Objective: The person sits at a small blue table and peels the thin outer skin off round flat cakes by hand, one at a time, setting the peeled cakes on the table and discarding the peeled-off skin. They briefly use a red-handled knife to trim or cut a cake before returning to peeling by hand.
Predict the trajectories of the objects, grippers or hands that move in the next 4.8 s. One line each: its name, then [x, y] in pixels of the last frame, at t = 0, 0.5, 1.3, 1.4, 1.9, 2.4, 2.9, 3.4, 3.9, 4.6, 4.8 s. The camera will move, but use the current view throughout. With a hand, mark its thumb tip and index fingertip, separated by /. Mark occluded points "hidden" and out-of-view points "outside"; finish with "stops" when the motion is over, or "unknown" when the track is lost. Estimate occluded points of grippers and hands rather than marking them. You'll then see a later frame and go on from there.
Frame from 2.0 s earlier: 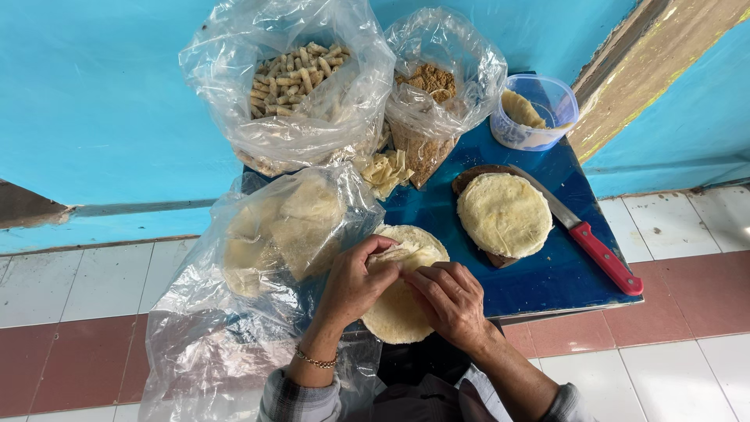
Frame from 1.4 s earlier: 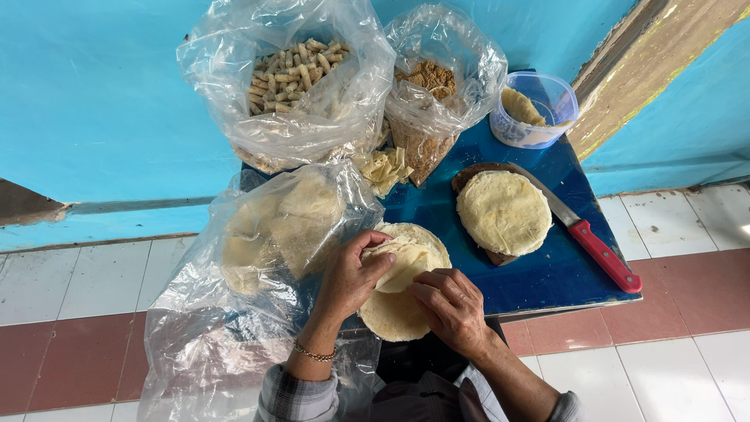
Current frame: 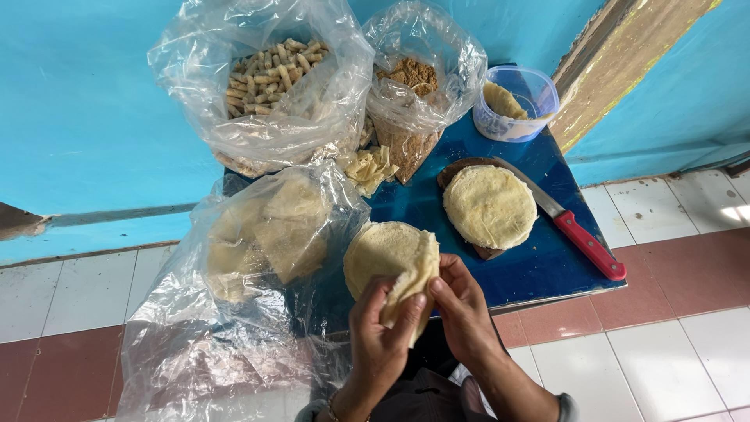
small bunch of thin round pastry sheets: [410, 293] [381, 290] [364, 292] [365, 292] [367, 294] [381, 289] [386, 278] [387, 278] [388, 279] [382, 270] [384, 271]
thin round pastry sheet: [422, 288] [446, 291] [522, 237] [501, 223] [491, 206] stops
left hand: [418, 295]/[414, 288] [362, 287]/[356, 271] [348, 288]/[342, 272] [347, 288]/[341, 272] [348, 289]/[342, 272] [374, 284]/[369, 268] [374, 269]/[378, 258] [382, 278]/[377, 264] [398, 286]/[384, 266] [383, 281]/[375, 257] [386, 285]/[381, 262]
right hand: [431, 280]/[429, 268] [456, 266]/[468, 259] [529, 218]/[531, 216] [522, 195]/[524, 196] [509, 180]/[518, 173] [520, 188]/[531, 174] [394, 303]/[408, 273] [408, 291]/[403, 282] [403, 290]/[398, 282] [397, 281]/[398, 272] [398, 279]/[403, 275]

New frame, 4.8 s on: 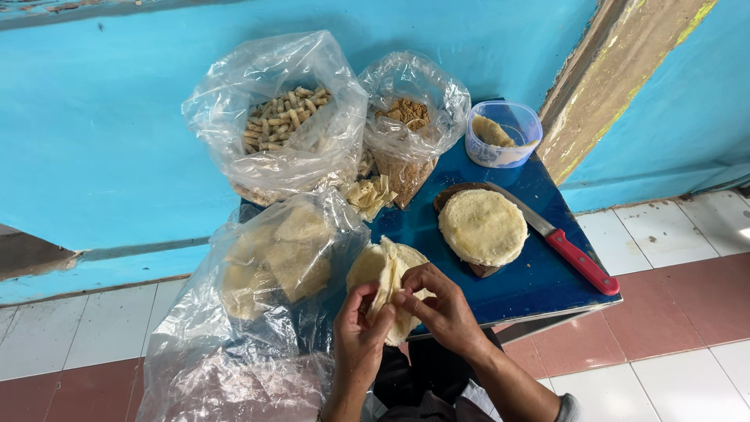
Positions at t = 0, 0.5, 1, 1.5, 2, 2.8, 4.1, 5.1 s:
small bunch of thin round pastry sheets: [388, 293] [376, 300] [380, 297] [347, 298] [348, 287] [392, 265] hidden hidden
thin round pastry sheet: hidden [397, 294] [402, 284] [372, 280] [423, 267] [520, 274] [452, 347] [441, 345]
left hand: [390, 307]/[385, 285] [374, 298]/[366, 277] [382, 314]/[378, 276] [347, 296]/[343, 277] [323, 287]/[319, 261] [379, 238]/[367, 224] [447, 350]/[446, 330] [441, 355]/[442, 339]
right hand: [401, 301]/[406, 297] [413, 302]/[415, 301] [392, 288]/[404, 279] [383, 274]/[388, 258] [432, 246]/[440, 244] [513, 254]/[517, 250] [464, 313]/[458, 312] [454, 317]/[449, 313]

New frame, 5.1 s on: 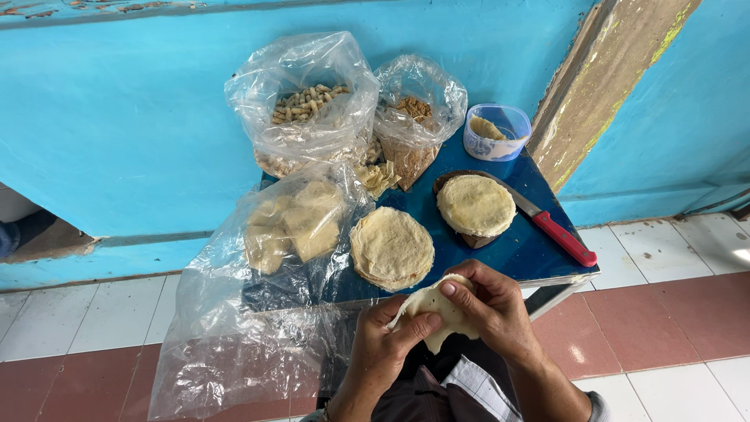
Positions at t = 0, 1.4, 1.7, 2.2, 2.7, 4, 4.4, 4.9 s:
red-handled knife: [538, 216] [481, 304] [481, 332] [487, 342] [487, 343] [468, 337] stops
thin round pastry sheet: [436, 311] [398, 313] [398, 316] [402, 318] [403, 319] [410, 320] stops
left hand: [435, 317]/[437, 307] [378, 299]/[388, 287] [392, 310]/[392, 300] [400, 316]/[397, 305] [400, 316]/[402, 305] [409, 317]/[413, 310] [418, 322]/[422, 314] [413, 324]/[416, 316]
right hand: [449, 286]/[445, 284] [501, 318]/[491, 299] [497, 344]/[490, 317] [503, 356]/[496, 328] [503, 359]/[497, 328] [484, 361]/[475, 324] [479, 356]/[469, 319] [478, 361]/[468, 323]

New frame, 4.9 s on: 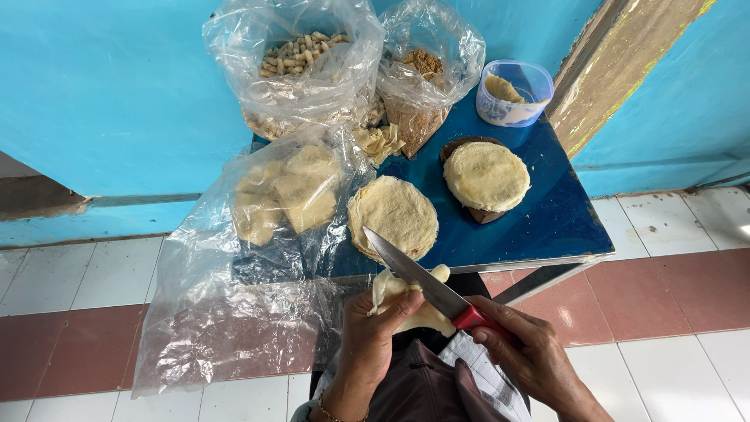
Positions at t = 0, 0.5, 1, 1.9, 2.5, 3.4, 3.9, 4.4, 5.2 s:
red-handled knife: [463, 313] [463, 314] [463, 315] [457, 312] [448, 309] [538, 203] [541, 193] stops
thin round pastry sheet: [411, 300] [408, 299] [404, 296] [404, 293] [408, 292] [455, 230] [483, 193] [486, 194] [492, 191]
left hand: [413, 299]/[416, 291] [398, 294]/[407, 287] [389, 290]/[398, 287] [393, 287]/[406, 288] [397, 287]/[413, 286] [479, 212]/[468, 207] [489, 185]/[483, 176] [467, 179]/[467, 169] [491, 167]/[497, 160]
right hand: [478, 338]/[470, 298] [478, 340]/[470, 300] [478, 340]/[471, 302] [470, 337]/[465, 298] [461, 332]/[455, 296] [550, 202]/[556, 199] [511, 182]/[505, 185] [518, 182]/[533, 163] [519, 187]/[531, 147]

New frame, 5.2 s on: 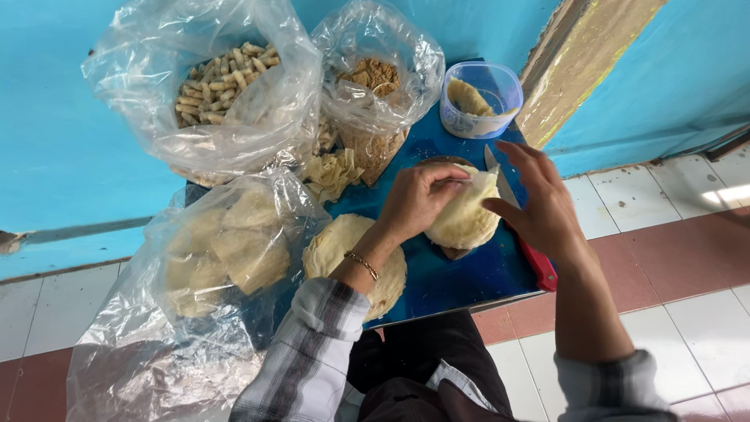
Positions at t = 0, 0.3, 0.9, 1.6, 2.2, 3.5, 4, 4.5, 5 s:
thin round pastry sheet: [464, 207] [492, 200] [457, 205] stops
thin round pastry sheet: [352, 261] [352, 261] [352, 261] [352, 261] [356, 265] [389, 243] [412, 205] [462, 191] [423, 260]
left hand: [461, 182]/[467, 174] [459, 179]/[461, 169] [425, 186]/[425, 177] [332, 301]/[325, 287] [356, 292]/[345, 274] [348, 287]/[352, 268] [349, 283]/[351, 266] [368, 264]/[356, 237] [430, 245]/[434, 238]
right hand: [492, 203]/[502, 160] [510, 192]/[506, 183] [472, 187]/[477, 178] [369, 293]/[368, 280] [369, 252]/[374, 242] [428, 217]/[426, 209] [453, 175]/[450, 166] [462, 171]/[456, 159] [451, 236]/[440, 230]

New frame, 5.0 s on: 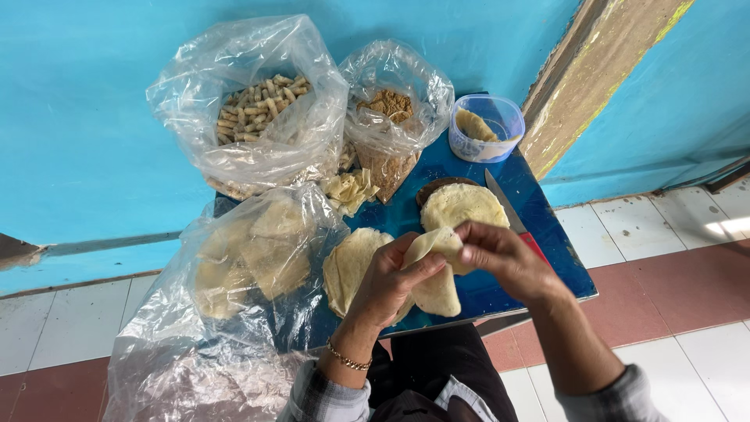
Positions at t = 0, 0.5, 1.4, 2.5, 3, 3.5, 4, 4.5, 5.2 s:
red-handled knife: [521, 232] [521, 232] [454, 317] [450, 309] [449, 311] [449, 303] [448, 292] [446, 294] [520, 248]
thin round pastry sheet: [435, 270] [441, 288] [393, 274] [394, 277] [396, 277] [396, 273] [408, 272] stops
left hand: [440, 260]/[444, 254] [450, 288]/[448, 276] [401, 263]/[397, 251] [410, 270]/[406, 259] [411, 269]/[408, 258] [405, 263]/[400, 244] [423, 270]/[419, 253] [418, 268]/[411, 247] [408, 262]/[414, 261]
right hand: [459, 252]/[449, 247] [504, 253]/[513, 239] [454, 345]/[469, 306] [449, 337]/[466, 299] [447, 339]/[464, 302] [446, 333]/[463, 294] [444, 324]/[462, 287] [441, 325]/[459, 288] [521, 270]/[537, 251]

